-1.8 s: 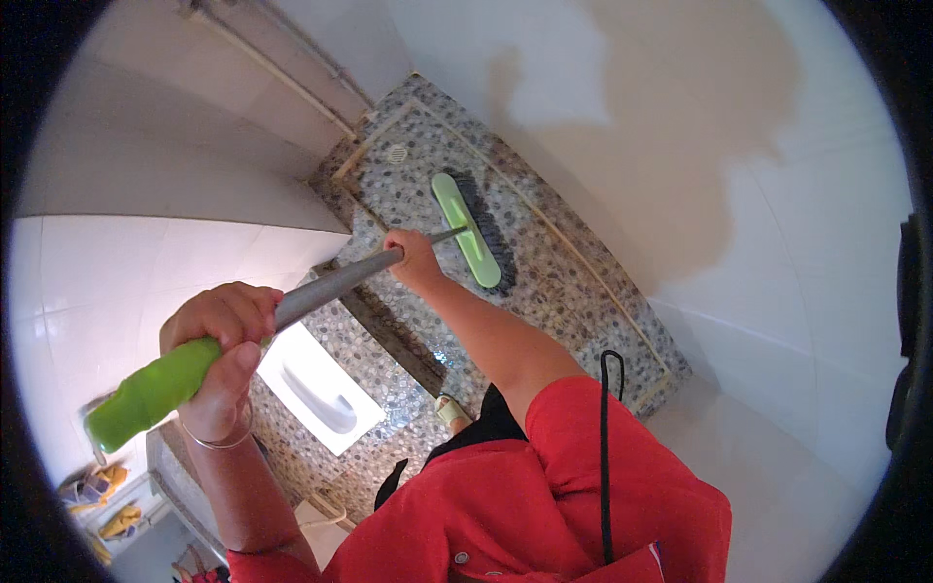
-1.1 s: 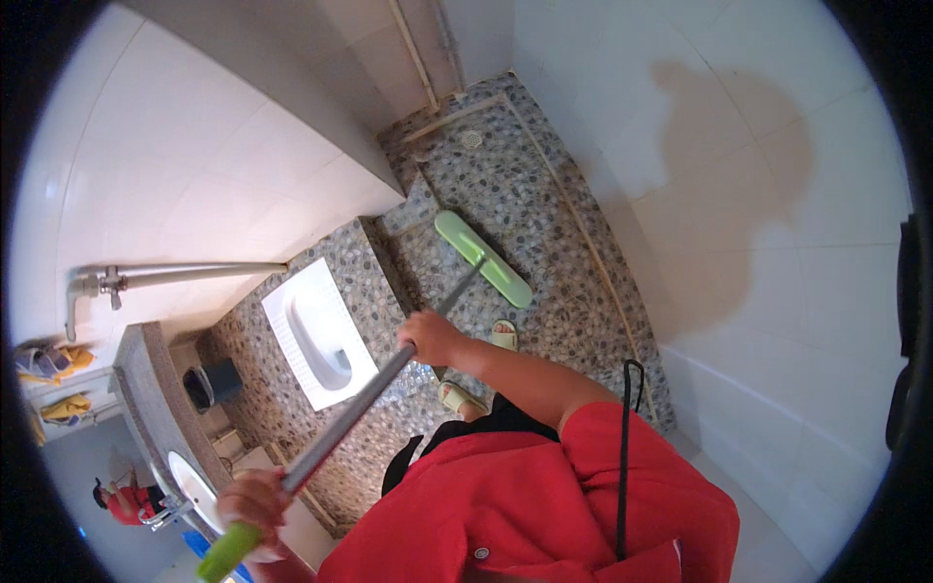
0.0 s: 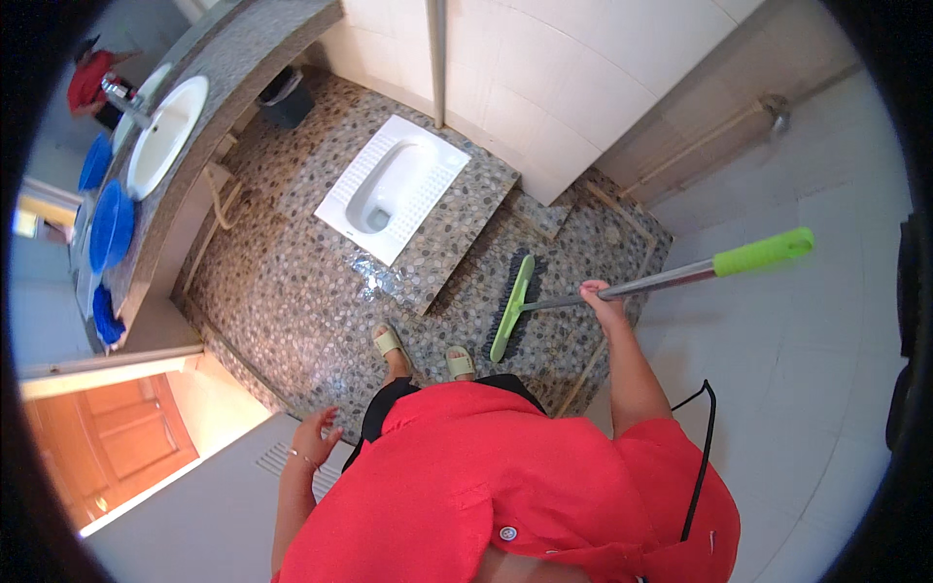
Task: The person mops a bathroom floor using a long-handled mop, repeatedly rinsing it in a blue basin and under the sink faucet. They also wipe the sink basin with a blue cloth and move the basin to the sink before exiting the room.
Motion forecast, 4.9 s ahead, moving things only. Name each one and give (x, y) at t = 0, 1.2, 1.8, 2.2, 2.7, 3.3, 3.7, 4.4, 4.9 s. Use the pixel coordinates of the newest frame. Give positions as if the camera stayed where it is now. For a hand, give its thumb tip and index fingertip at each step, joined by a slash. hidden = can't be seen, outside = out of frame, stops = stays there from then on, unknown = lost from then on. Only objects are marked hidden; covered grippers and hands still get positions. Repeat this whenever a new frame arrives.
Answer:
green long-handled floor broom: (605, 293) (432, 356) (151, 399) (143, 334) (154, 299) (130, 331) (109, 344) (110, 322) (100, 315)
left hand: (340, 432)/(335, 411) (247, 435)/(242, 421) (86, 473)/(85, 456) (86, 458)/(92, 441) (87, 372)/(89, 383) (72, 364)/(69, 356) (47, 370)/(56, 366) (92, 321)/(90, 329) (111, 273)/(116, 271)
right hand: (584, 289)/(586, 286) (411, 385)/(417, 375) (208, 397)/(208, 388) (185, 346)/(185, 341) (189, 328)/(187, 320) (170, 354)/(172, 347) (157, 351)/(151, 338) (148, 210)/(155, 204) (132, 191)/(138, 187)

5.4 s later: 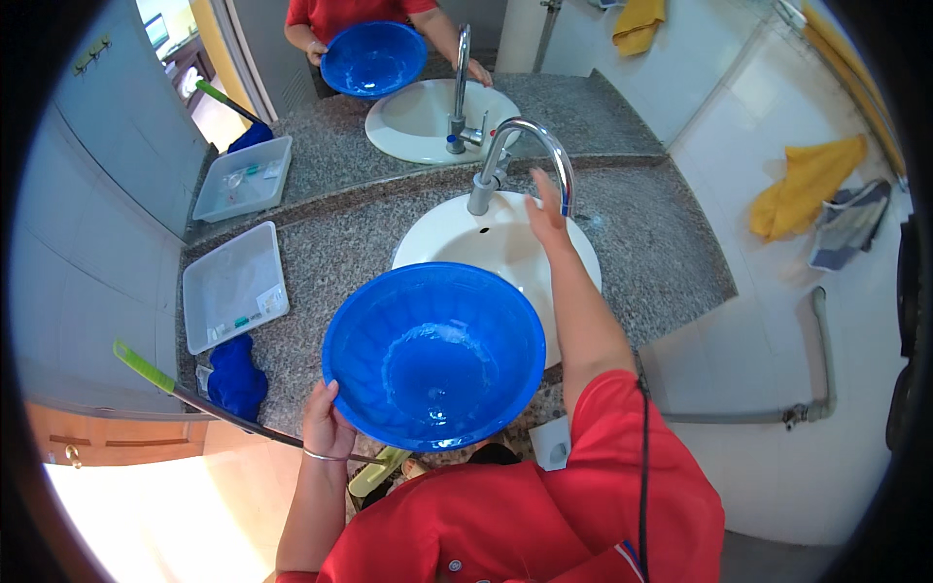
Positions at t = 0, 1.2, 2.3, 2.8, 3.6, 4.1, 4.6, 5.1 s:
blue plastic basin: (433, 356) (525, 306) (550, 301) (537, 293) (550, 259) (577, 244) (661, 218) (666, 220)
left hand: (334, 382)/(348, 365) (440, 308)/(456, 301) (463, 301)/(463, 309) (462, 257)/(463, 258) (475, 266)/(467, 253) (524, 310)/(511, 306) (487, 328)/(473, 305) (451, 356)/(439, 334)
right hand: (526, 197)/(532, 172) (569, 248)/(562, 252) (616, 264)/(611, 271) (607, 281)/(600, 286) (618, 262)/(622, 255) (614, 270)/(625, 264) (708, 251)/(708, 253) (591, 221)/(582, 222)

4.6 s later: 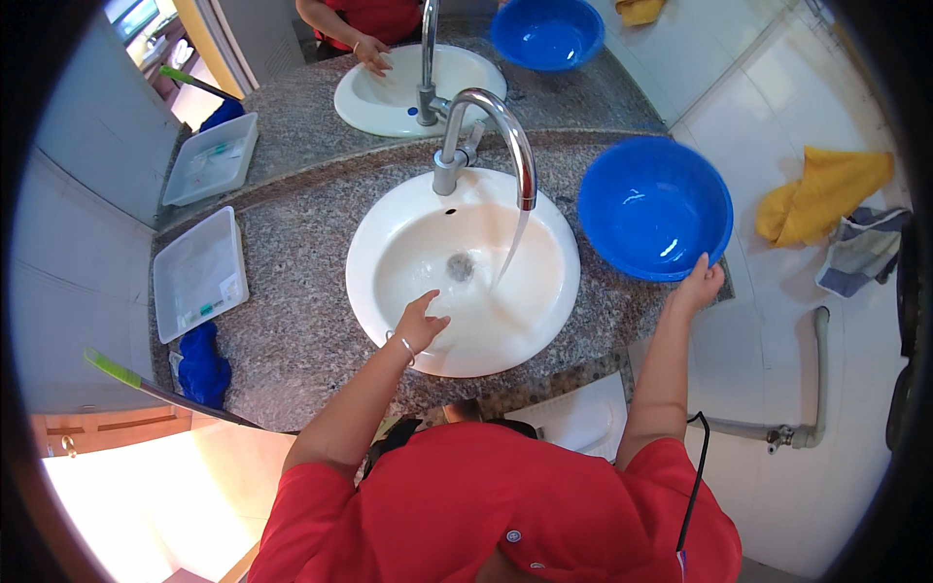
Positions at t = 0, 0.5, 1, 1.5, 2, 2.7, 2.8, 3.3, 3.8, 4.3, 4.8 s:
blue cleaning cloth: (203, 366) (203, 366) (203, 366) (225, 369) (331, 409) (332, 428) (362, 410) (581, 240) (526, 320) (522, 321) (577, 262)
left hand: (448, 320)/(436, 292) (406, 351)/(397, 325) (340, 374)/(319, 349) (258, 364)/(254, 356) (313, 390)/(333, 372) (338, 450)/(329, 383) (344, 454)/(342, 395) (316, 442)/(315, 419) (357, 454)/(356, 426) (340, 444)/(341, 420) (382, 435)/(385, 409)
right hand: (705, 253)/(705, 254) (573, 206)/(564, 205) (489, 120)/(479, 125) (596, 289)/(592, 288) (391, 425)/(382, 385) (345, 416)/(343, 400) (371, 412)/(369, 394) (572, 239)/(590, 221) (520, 329)/(524, 318) (548, 297)/(532, 293) (562, 275)/(580, 250)

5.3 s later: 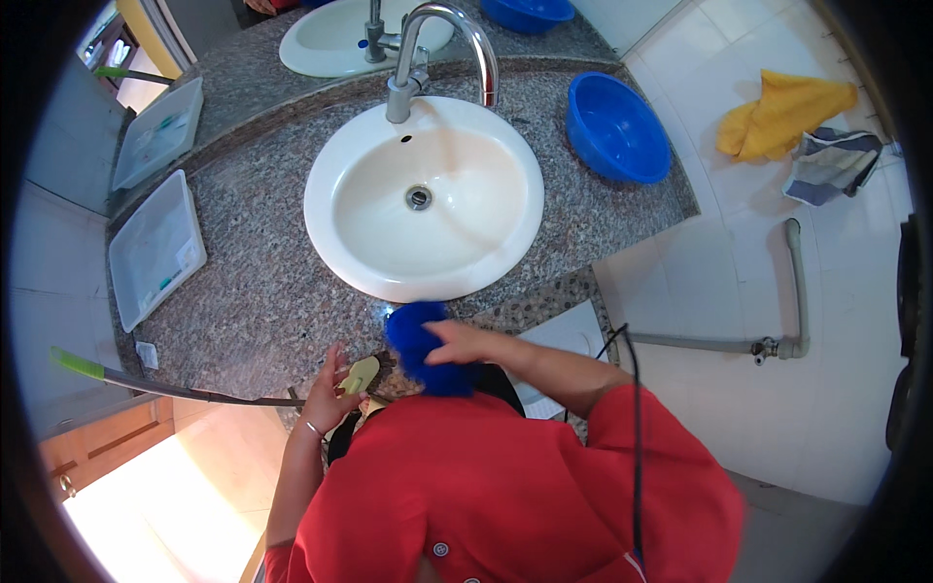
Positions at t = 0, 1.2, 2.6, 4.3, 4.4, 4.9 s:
blue cleaning cloth: (426, 345) (442, 119) (514, 194) (313, 373) (356, 320) (311, 317)
left hand: (364, 395)/(334, 345) (337, 437)/(323, 416) (309, 461)/(300, 445) (340, 499)/(329, 485) (349, 496)/(338, 483) (336, 489)/(327, 475)
right hand: (424, 361)/(415, 335) (426, 136)/(429, 112) (523, 175)/(509, 165) (325, 366)/(304, 355) (372, 315)/(346, 299) (333, 339)/(309, 303)

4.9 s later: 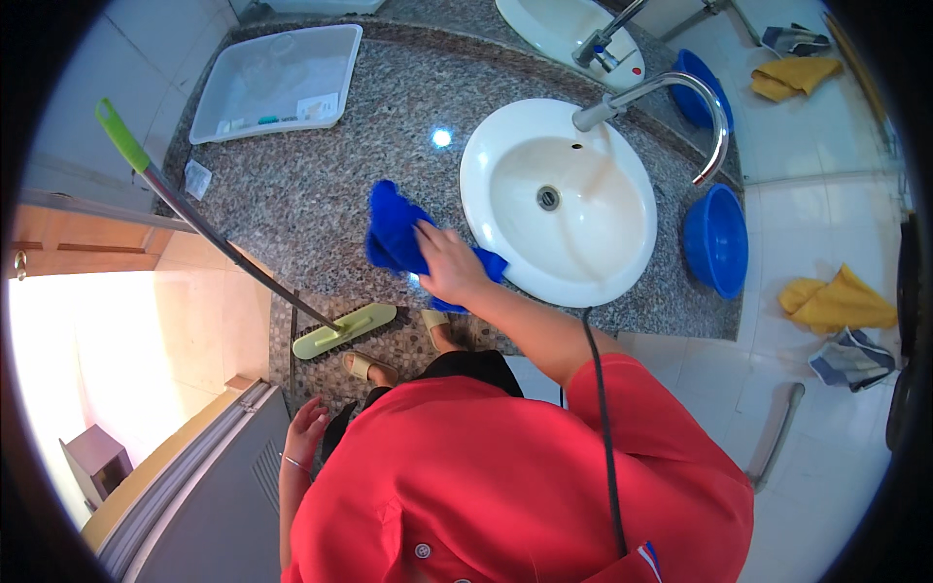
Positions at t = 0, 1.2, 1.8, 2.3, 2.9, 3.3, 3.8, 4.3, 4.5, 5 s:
blue cleaning cloth: (413, 245) (343, 241) (293, 236) (288, 241) (300, 246) (301, 246) (187, 277) (241, 247) (251, 245) (228, 302)
small white sachet: (197, 179) (197, 179) (197, 179) (179, 229) (165, 286) (139, 358) (127, 348) (142, 396) (146, 402) (120, 419)
left hand: (323, 418)/(317, 399) (310, 468)/(305, 459) (208, 337)/(200, 320) (220, 183)/(223, 166) (153, 288)/(154, 289) (135, 366)/(134, 367) (126, 357)/(126, 359) (144, 403)/(145, 409) (152, 412)/(152, 418) (123, 426)/(124, 430)
right hand: (421, 277)/(419, 230) (358, 248)/(364, 206) (302, 234)/(302, 196) (305, 242)/(302, 202) (317, 256)/(316, 213) (309, 264)/(321, 229) (183, 269)/(196, 245) (244, 196)/(252, 168) (253, 193)/(260, 182) (215, 300)/(228, 279)

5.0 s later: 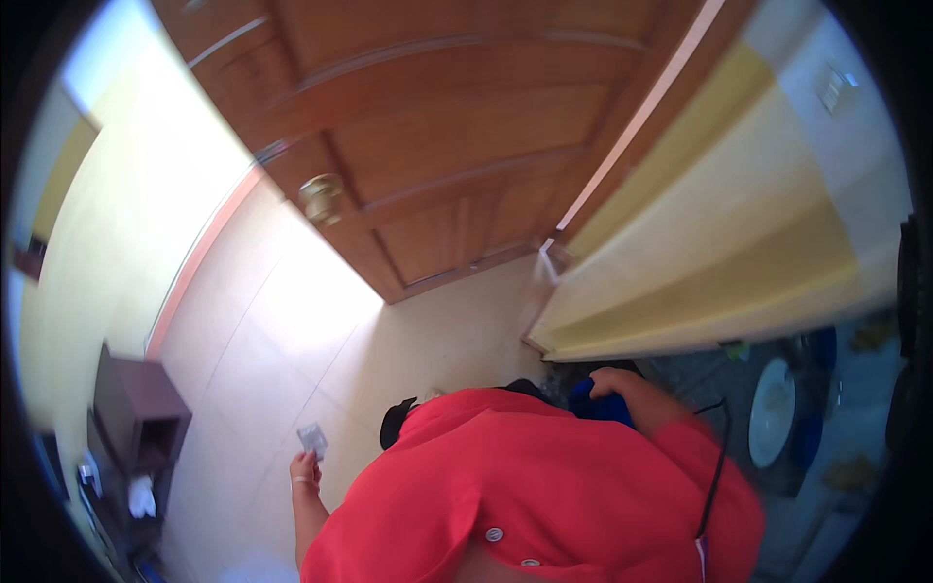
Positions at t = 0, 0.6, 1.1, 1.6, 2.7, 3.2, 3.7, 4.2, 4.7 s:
blue cleaning cloth: (598, 404) (346, 301) (351, 267) (392, 300) (429, 388) (405, 392) (421, 233) (394, 192) (387, 183)
small white sachet: (312, 439) (253, 331) (262, 359) (262, 368) (274, 349) (320, 319) (336, 207) (356, 161) (353, 153)
paneled wooden door with brass knob: (430, 131) (430, 131) (464, 109) (522, 209) (384, 535) (384, 535) (384, 535) (384, 535) hidden
left hand: (312, 448)/(311, 452) (261, 349)/(263, 349) (266, 371)/(267, 374) (264, 376)/(264, 379) (276, 352)/(274, 355) (320, 321)/(321, 320) (338, 210)/(339, 209) (349, 166)/(349, 167) (351, 168)/(352, 168)
right hand: (592, 399)/(592, 383) (372, 296)/(355, 288) (359, 278)/(358, 273) (404, 320)/(411, 312) (436, 396)/(446, 388) (415, 399)/(431, 395) (421, 237)/(441, 235) (387, 190)/(406, 185) (387, 180)/(403, 177)

